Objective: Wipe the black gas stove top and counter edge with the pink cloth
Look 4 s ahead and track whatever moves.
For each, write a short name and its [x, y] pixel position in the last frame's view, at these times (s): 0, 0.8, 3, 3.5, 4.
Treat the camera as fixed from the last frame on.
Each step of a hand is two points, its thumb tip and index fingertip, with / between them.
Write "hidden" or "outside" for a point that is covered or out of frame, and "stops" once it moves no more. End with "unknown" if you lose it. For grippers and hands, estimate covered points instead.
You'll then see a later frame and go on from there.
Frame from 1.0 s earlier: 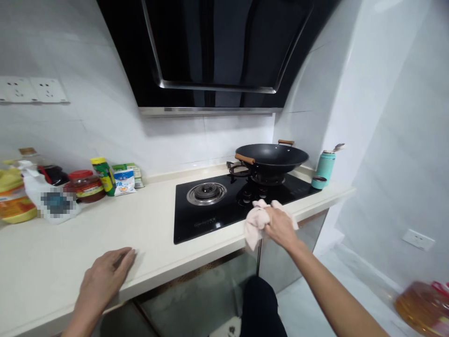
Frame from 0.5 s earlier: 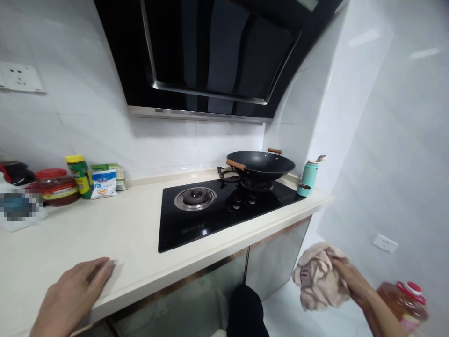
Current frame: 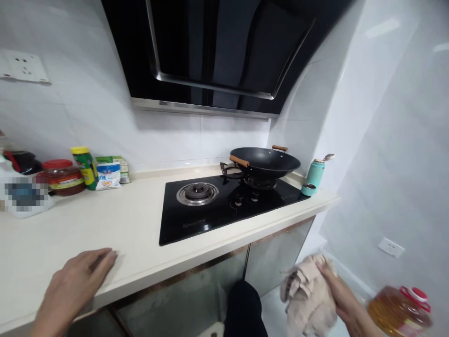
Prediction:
pink cloth: [309, 295] [250, 225] hidden [244, 194] [239, 189]
right hand: [311, 258]/[304, 258] [256, 209]/[260, 198] unknown

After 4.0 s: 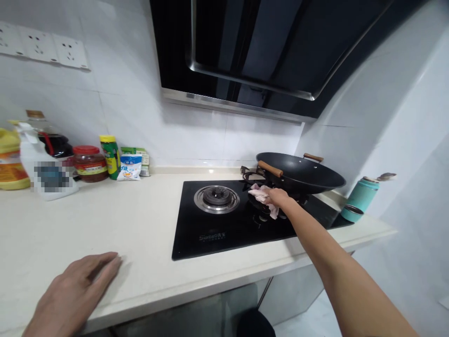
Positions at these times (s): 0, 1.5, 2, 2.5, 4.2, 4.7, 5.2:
pink cloth: [264, 198] [275, 207] [287, 209] [293, 231] [243, 201] [212, 204] [177, 206]
left hand: [119, 262]/[117, 262] [118, 262]/[118, 261] [120, 262]/[119, 261] [121, 262]/[121, 259] [117, 268]/[120, 264] [115, 273]/[120, 262] [115, 268]/[119, 263]
right hand: [265, 204]/[264, 193] [280, 196]/[285, 211] [297, 215]/[300, 219] [282, 229]/[284, 230] [240, 210]/[236, 195] unknown

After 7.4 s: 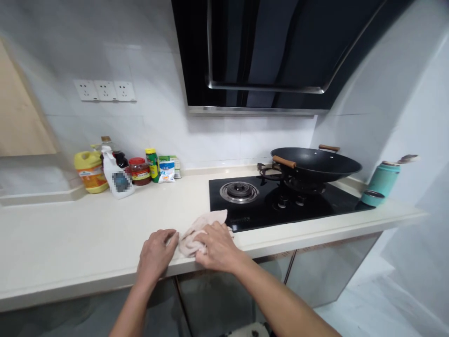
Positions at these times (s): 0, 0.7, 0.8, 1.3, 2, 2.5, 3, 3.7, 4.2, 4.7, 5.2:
pink cloth: [200, 234] [277, 220] [287, 217] [357, 243] [302, 209] [295, 204] [283, 191] [260, 196] [216, 217] [259, 221] [317, 227]
right hand: [198, 256]/[196, 244] [282, 218]/[281, 219] [292, 215]/[292, 216] [344, 225]/[347, 230] [304, 207]/[301, 199] [295, 199]/[289, 194] [282, 190]/[278, 184] [257, 199]/[253, 191] [212, 225]/[208, 212] [259, 224]/[259, 214] [315, 215]/[313, 213]

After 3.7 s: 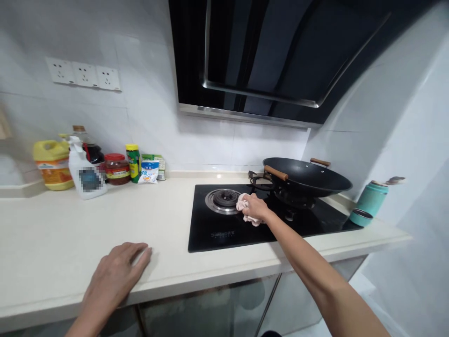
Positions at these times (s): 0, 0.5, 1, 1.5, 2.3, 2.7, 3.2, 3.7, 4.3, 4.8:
pink cloth: [248, 208] [196, 230] [244, 238] [306, 249] [257, 218] [278, 236] [327, 245] [317, 240] [203, 285] [304, 308]
left hand: [149, 251]/[147, 253] [148, 250]/[147, 251] [146, 250]/[144, 250] [147, 251]/[146, 251] [145, 247]/[143, 249] [146, 248]/[144, 249] [146, 250]/[146, 250] [148, 249]/[145, 249] [141, 278]/[145, 272] outside/[279, 315]
right hand: [244, 211]/[241, 202] [190, 240]/[187, 224] [244, 242]/[244, 230] [304, 235]/[303, 233] [249, 210]/[250, 208] [274, 226]/[275, 226] [323, 215]/[322, 217] [310, 222]/[309, 217] [188, 271]/[194, 267] [312, 274]/[304, 274]

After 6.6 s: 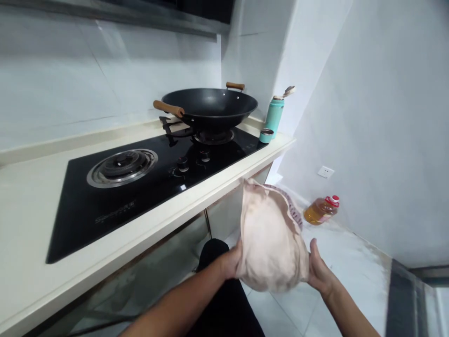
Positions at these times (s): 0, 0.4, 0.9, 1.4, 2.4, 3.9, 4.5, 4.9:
pink cloth: [272, 236] [284, 273] [283, 228] [261, 220] [26, 225] [82, 242] [37, 260] [66, 247]
left hand: [253, 226]/[274, 246] [261, 241]/[257, 245] [239, 216]/[236, 224] [207, 203]/[209, 204] unknown
right hand: [312, 232]/[284, 240] [312, 244]/[306, 244] [323, 218]/[321, 215] [324, 183]/[321, 174] [59, 4]/outside [160, 194]/[159, 191] [159, 205]/[158, 203] [158, 205]/[158, 206]

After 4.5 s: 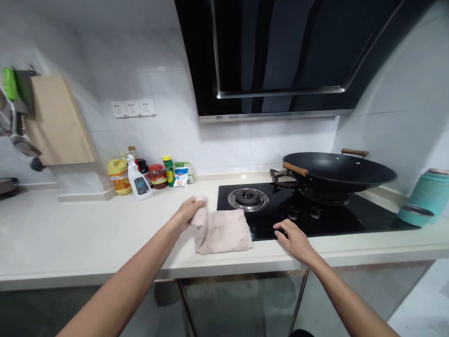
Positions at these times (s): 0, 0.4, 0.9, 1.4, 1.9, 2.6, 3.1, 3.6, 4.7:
pink cloth: [222, 229] [228, 230] [239, 232] [197, 228] [192, 255] [239, 220] [275, 242] [203, 244] [292, 253]
left hand: [209, 204]/[204, 205] [224, 223]/[226, 219] [265, 237]/[259, 219] [209, 225]/[207, 213] [204, 246]/[209, 239] [258, 215]/[255, 208] [302, 245]/[295, 225] [223, 242]/[217, 223] [280, 254]/[275, 219]
right hand: [277, 233]/[274, 231] [277, 232]/[275, 234] [277, 234]/[276, 236] [279, 236]/[278, 237] [282, 230]/[282, 232] [286, 226]/[283, 229] [314, 226]/[309, 225] [307, 225]/[302, 225] [281, 260]/[279, 245]

